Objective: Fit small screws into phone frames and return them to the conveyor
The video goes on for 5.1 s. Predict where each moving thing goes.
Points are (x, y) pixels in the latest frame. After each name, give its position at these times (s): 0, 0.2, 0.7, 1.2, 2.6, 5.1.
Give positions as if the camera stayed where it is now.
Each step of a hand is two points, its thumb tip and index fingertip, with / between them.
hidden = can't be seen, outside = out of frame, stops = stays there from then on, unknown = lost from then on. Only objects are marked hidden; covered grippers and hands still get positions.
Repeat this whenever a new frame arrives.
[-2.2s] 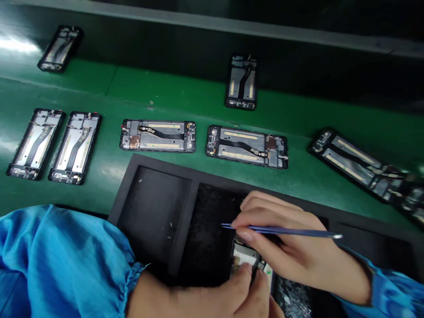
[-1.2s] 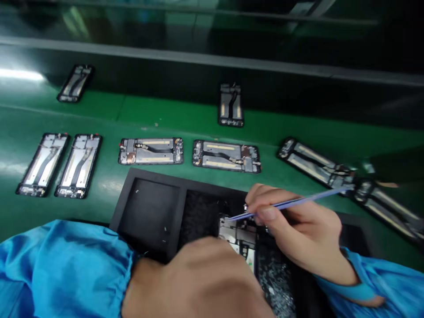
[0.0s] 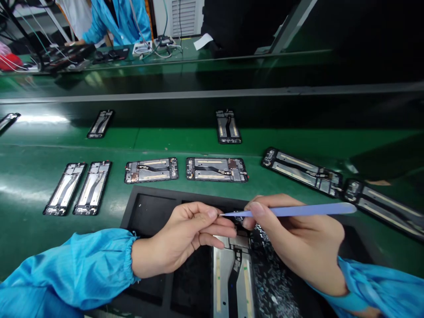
blue tweezers: (288, 211) (286, 211) (278, 194) (259, 200) (261, 197) outside
phone frame with flex cable: (233, 283) (233, 283) (233, 283) (237, 269) (246, 276) (261, 110)
phone frame with flex cable: (228, 126) (228, 126) (228, 126) (228, 126) (228, 126) (217, 212)
left hand: (223, 210)/(220, 219) (223, 209)/(219, 218) (214, 201)/(217, 204) (216, 219)/(223, 226) (221, 224)/(224, 230) (274, 226)/(220, 155)
right hand: (250, 206)/(250, 222) (248, 206)/(247, 221) (254, 190)/(251, 208) (240, 194)/(247, 222) (243, 191)/(253, 218) outside/(378, 151)

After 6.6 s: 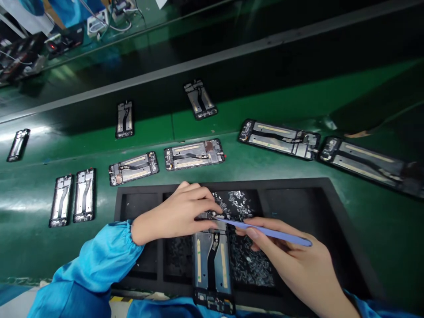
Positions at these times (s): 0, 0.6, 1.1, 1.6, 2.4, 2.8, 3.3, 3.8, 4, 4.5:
blue tweezers: (265, 231) (302, 212) (229, 175) (226, 173) (238, 195) (224, 201) (228, 203) (231, 211) (233, 207) (212, 195)
phone frame with flex cable: (213, 261) (214, 251) (213, 241) (211, 235) (209, 248) (206, 250) (206, 251) (207, 251) (207, 251) (206, 248)
left hand: (218, 228)/(221, 213) (222, 215)/(220, 215) (217, 210)/(216, 207) (220, 241)/(209, 235) (224, 277)/(223, 240) (219, 269)/(220, 239) (220, 270)/(220, 238) (218, 270)/(220, 239) (216, 266)/(219, 239) (214, 263)/(220, 240)
right hand: (245, 226)/(242, 225) (277, 208)/(264, 203) (221, 184)/(222, 190) (217, 184)/(222, 188) (215, 201)/(208, 205) (207, 206)/(203, 212) (207, 210)/(203, 209) (209, 213)/(203, 210) (217, 210)/(209, 206) (196, 199)/(194, 199)

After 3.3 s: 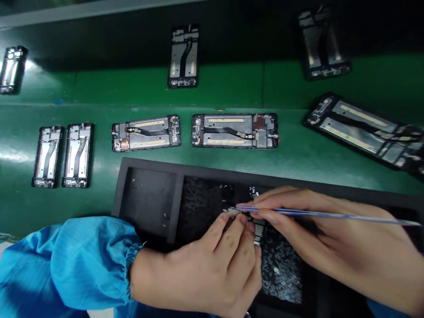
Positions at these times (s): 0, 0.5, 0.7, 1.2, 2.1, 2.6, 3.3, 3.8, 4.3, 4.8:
blue tweezers: (325, 216) (326, 229) (344, 226) (277, 192) outside outside (402, 197) (308, 201) (322, 202) (336, 199)
phone frame with flex cable: (241, 261) (241, 260) (242, 261) (241, 256) (249, 279) (249, 279) (249, 279) (253, 273) (257, 274) (257, 279)
left hand: (253, 284)/(258, 246) (252, 284)/(258, 247) (249, 279)/(257, 246) (247, 275)/(258, 248) (261, 205)/(265, 217) (254, 200)/(242, 198) (242, 180)/(238, 188) (230, 206)/(237, 217) (226, 211)/(235, 223) (229, 211)/(235, 216)
right hand: (268, 214)/(256, 209) (269, 218)/(253, 209) (291, 219)/(275, 210) (240, 192)/(237, 191) (345, 205)/(356, 215) (320, 206)/(338, 209) (333, 193)/(317, 200) (281, 195)/(281, 198) (286, 197)/(286, 201) (307, 189)/(301, 196)

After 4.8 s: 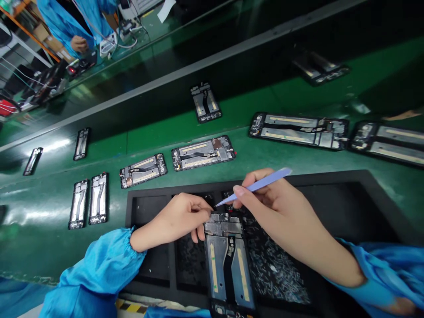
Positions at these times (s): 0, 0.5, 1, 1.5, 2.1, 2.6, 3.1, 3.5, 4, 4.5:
blue tweezers: (254, 187) (275, 181) (279, 187) (289, 183) (303, 168) (347, 147) outside (335, 267) (266, 235) (257, 227)
phone frame with flex cable: (229, 263) (228, 263) (232, 266) (234, 266) (160, 91) (170, 92) stops
phone frame with flex cable: (205, 102) (205, 102) (205, 102) (205, 102) (205, 102) (205, 102) (211, 92) (210, 243) (218, 268) (222, 278)
left hand: (209, 216)/(214, 219) (240, 279)/(217, 234) (236, 257)/(207, 217) (232, 258)/(204, 215) (169, 88)/(158, 85) (217, 76)/(203, 74) (257, 59)/(219, 34) (225, 279)/(196, 230) (216, 241)/(214, 223) (218, 233)/(214, 222)
right hand: (231, 185)/(242, 191) (258, 178)/(251, 175) (270, 185)/(252, 184) (279, 182)/(258, 181) (310, 155)/(273, 168) (360, 131)/(305, 148) outside/(398, 125) (330, 253)/(299, 250) (256, 225)/(247, 232) (246, 220)/(241, 227)

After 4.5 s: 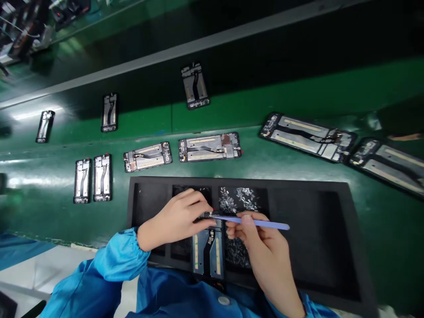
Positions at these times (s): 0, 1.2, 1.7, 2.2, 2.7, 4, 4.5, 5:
blue tweezers: (249, 222) (254, 242) (253, 252) (227, 241) hidden (253, 216) (218, 210) (215, 209)
phone frame with flex cable: (209, 250) (208, 241) (208, 241) (209, 247) (210, 250) (202, 250) stops
left hand: (216, 224)/(213, 214) (210, 204)/(210, 206) (197, 199)/(196, 202) (197, 206)/(191, 217) (193, 209)/(203, 211) (185, 203)/(194, 205) (161, 180)/(161, 181) (161, 180)/(162, 181)
right hand: (242, 216)/(235, 219) (242, 228)/(232, 213) (238, 234)/(230, 221) (233, 237)/(221, 223) unknown

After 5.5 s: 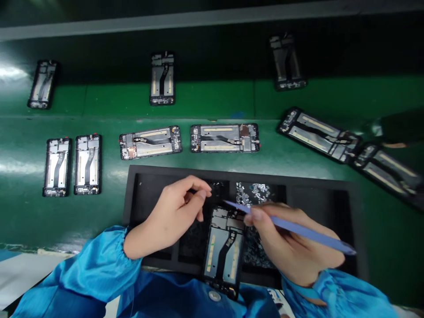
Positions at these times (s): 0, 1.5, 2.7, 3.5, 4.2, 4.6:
blue tweezers: (288, 226) (248, 261) (363, 247) outside (407, 257) (379, 246)
phone frame with flex cable: (225, 250) (234, 252) (242, 268) (166, 51) (184, 47) (184, 47)
phone frame with flex cable: (162, 78) (162, 78) (162, 78) (162, 78) (254, 42) (304, 256)
left hand: (204, 192)/(209, 193) (219, 205)/(227, 217) (235, 261)/(225, 230) (168, 72)/(155, 61) (233, 63)/(217, 49) (244, 227)/(229, 179)
right hand: (248, 208)/(250, 214) (228, 234)/(236, 237) (338, 222)/(317, 229) outside/(407, 250) unknown

